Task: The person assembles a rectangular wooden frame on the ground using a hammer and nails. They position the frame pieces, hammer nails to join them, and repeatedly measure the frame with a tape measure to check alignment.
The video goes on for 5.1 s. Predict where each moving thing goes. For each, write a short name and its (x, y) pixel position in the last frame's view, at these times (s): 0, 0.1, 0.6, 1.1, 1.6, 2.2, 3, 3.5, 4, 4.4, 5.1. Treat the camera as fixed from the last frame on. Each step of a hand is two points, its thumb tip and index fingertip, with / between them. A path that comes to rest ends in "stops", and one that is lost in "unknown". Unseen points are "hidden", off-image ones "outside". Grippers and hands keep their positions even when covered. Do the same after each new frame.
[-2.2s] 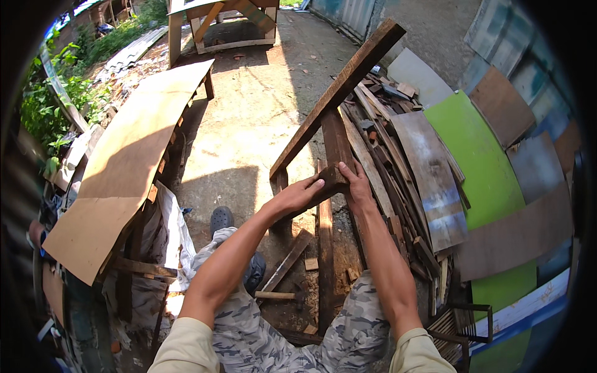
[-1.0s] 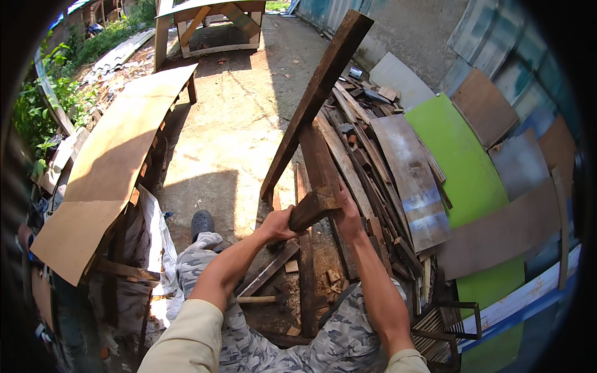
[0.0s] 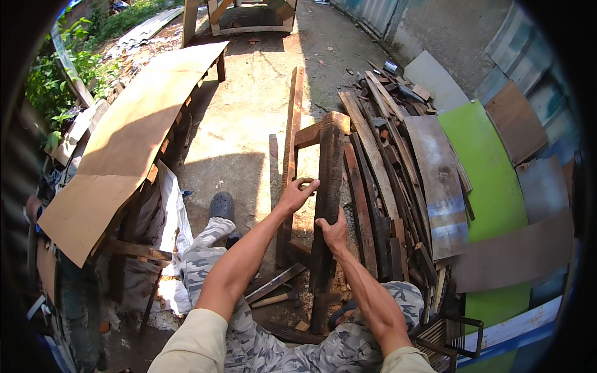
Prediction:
dark wooden frame: (310, 191) (308, 195) (312, 242) (293, 222) (290, 227) (282, 229) (299, 224) (290, 224) (283, 222) (279, 222) (290, 199)
black plastic bag: (233, 242) (233, 242) (233, 242) (233, 242) (233, 242) (233, 242) (233, 242) (236, 252) (235, 258) stops
left hand: (317, 182)/(309, 184) (300, 188)/(289, 189) (280, 256)/(273, 261) (266, 240)/(253, 246) (267, 244)/(247, 242) (254, 245)/(247, 247) (269, 240)/(268, 242) (240, 235)/(241, 239) (274, 295)/(262, 281) (274, 296)/(261, 279) (264, 312)/(254, 292)
right hand: (320, 219)/(330, 207) (325, 218)/(336, 205) (352, 244)/(350, 238) (337, 235)/(339, 236) (318, 281)/(333, 277) (305, 284)/(324, 280) (332, 267)/(339, 280) (326, 262)/(326, 275) (323, 258)/(326, 274) (315, 263)/(316, 278) (326, 233)/(329, 250)

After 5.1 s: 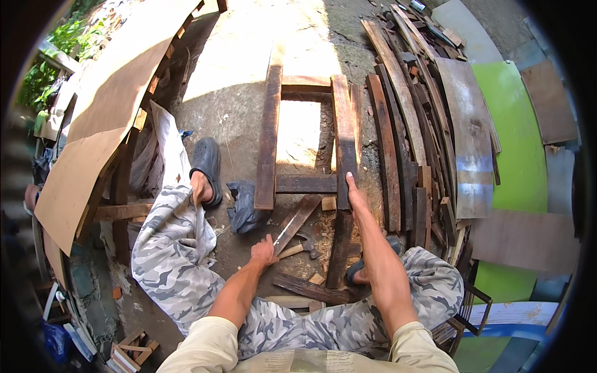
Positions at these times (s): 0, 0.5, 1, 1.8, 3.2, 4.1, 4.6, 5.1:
dark wooden frame: (307, 133) (298, 136) (314, 133) (301, 159) (303, 150) (303, 152) (302, 164) (303, 164)
short plank with white stripe: (287, 233) (280, 262) (289, 265) stops
black plastic bag: (244, 207) (244, 207) (244, 207) (222, 151) (227, 140) stops
left hand: (277, 261)/(266, 239) (266, 275)/(264, 256) (254, 207)/(221, 194) (218, 141)/(213, 143) (262, 214)/(241, 199) (269, 225)/(249, 213) (269, 233)/(247, 220) (275, 232)/(254, 216)
right hand: (348, 174)/(350, 193) (333, 180)/(336, 195) (355, 176)/(355, 191) (336, 209)/(336, 222) (325, 214)/(330, 216) (321, 224)/(339, 217) (340, 236)/(352, 236) (324, 260)/(350, 248)

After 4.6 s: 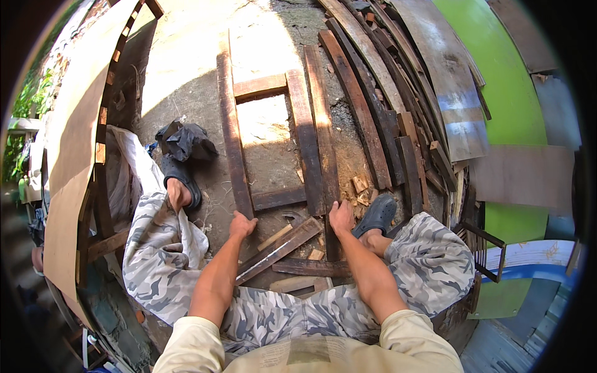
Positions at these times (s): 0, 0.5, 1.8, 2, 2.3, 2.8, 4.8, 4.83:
long brown wooden beam: (326, 149) (321, 151) (328, 135) (325, 138) (332, 137) (318, 140) (261, 151) (261, 149)
left hand: (257, 220)/(233, 212) (260, 218)/(237, 207) (277, 216)/(260, 208) (278, 217)/(262, 209) (287, 218)/(272, 209) (322, 173)/(327, 179) (279, 181)/(280, 189) (283, 183)/(281, 192)
right hand: (329, 206)/(342, 203) (320, 234)/(344, 216) (329, 211)/(354, 195) (326, 211)/(354, 197) (330, 209)/(354, 198) (320, 210)/(335, 202) (276, 233)/(287, 230) (277, 234)/(287, 232)

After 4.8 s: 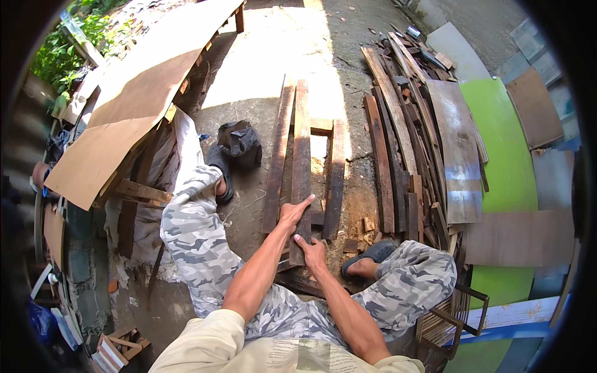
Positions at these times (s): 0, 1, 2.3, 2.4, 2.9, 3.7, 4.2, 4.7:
long brown wooden beam: (301, 168) (284, 147) (281, 145) (281, 144) (291, 140) (276, 154) (276, 152) (275, 149)
left hand: (313, 199)/(305, 210) (290, 183)/(276, 185) (283, 181)/(288, 187) (282, 184)/(286, 190) (291, 178)/(288, 186) (279, 192)/(261, 191) (258, 217)/(268, 220) (257, 218)/(265, 218)
right hand: (297, 238)/(302, 242) (273, 239)/(286, 231) (276, 223)/(290, 220) (276, 226)/(287, 221) (274, 222)/(296, 212) (291, 242)/(299, 240) (280, 250)/(284, 249) (294, 244)/(296, 246)

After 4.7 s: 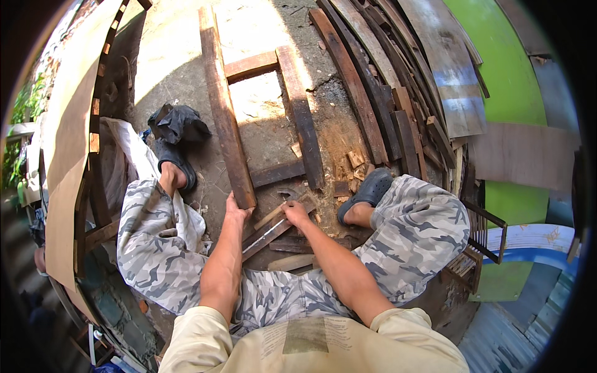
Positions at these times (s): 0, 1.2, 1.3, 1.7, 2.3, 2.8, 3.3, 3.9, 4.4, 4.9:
short plank with white stripe: (275, 229) (275, 229) (275, 229) (275, 229) (276, 227) (310, 192) (310, 152) (308, 118) (290, 126) (290, 129)
left hand: (234, 188)/(243, 185) (261, 198)/(236, 195) (260, 199)/(236, 195) (259, 198)/(234, 190) (245, 200)/(222, 205) (292, 223)/(268, 191) (323, 176)/(294, 158) (308, 176)/(297, 171) (301, 167)/(306, 173) (283, 163)/(309, 169)
right hand: (282, 204)/(285, 204) (310, 181)/(330, 170) (310, 182)/(331, 170) (314, 185)/(332, 173) (298, 196)/(310, 198) (328, 120)/(330, 114) (312, 191)/(317, 188) (321, 164)/(326, 162) (330, 167)/(316, 168) (329, 160)/(324, 159)

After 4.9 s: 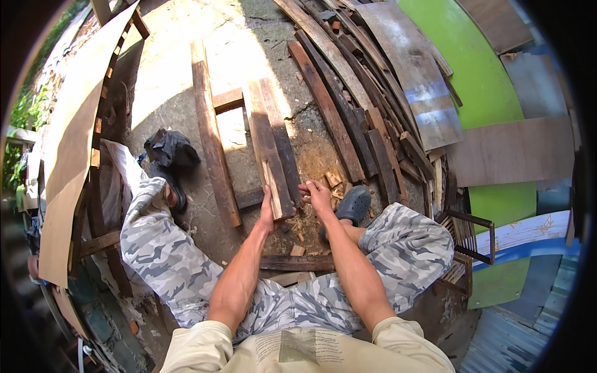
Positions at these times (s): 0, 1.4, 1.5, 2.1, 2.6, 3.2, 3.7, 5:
short plank with white stripe: (267, 149) (242, 164) (246, 150) (275, 139) (274, 133) (281, 141) stops
left hand: (265, 184)/(289, 190) (196, 164)/(178, 133) (203, 168)/(175, 145) (240, 205)/(228, 222) (234, 205)/(238, 217) (230, 203)/(235, 213) stops
right hand: (308, 180)/(304, 180) (314, 182)/(322, 159) (299, 181)/(313, 160) (290, 177)/(315, 173) (290, 179)/(311, 161) (316, 195)/(315, 203) (314, 194)/(308, 200) (306, 211)/(304, 206)

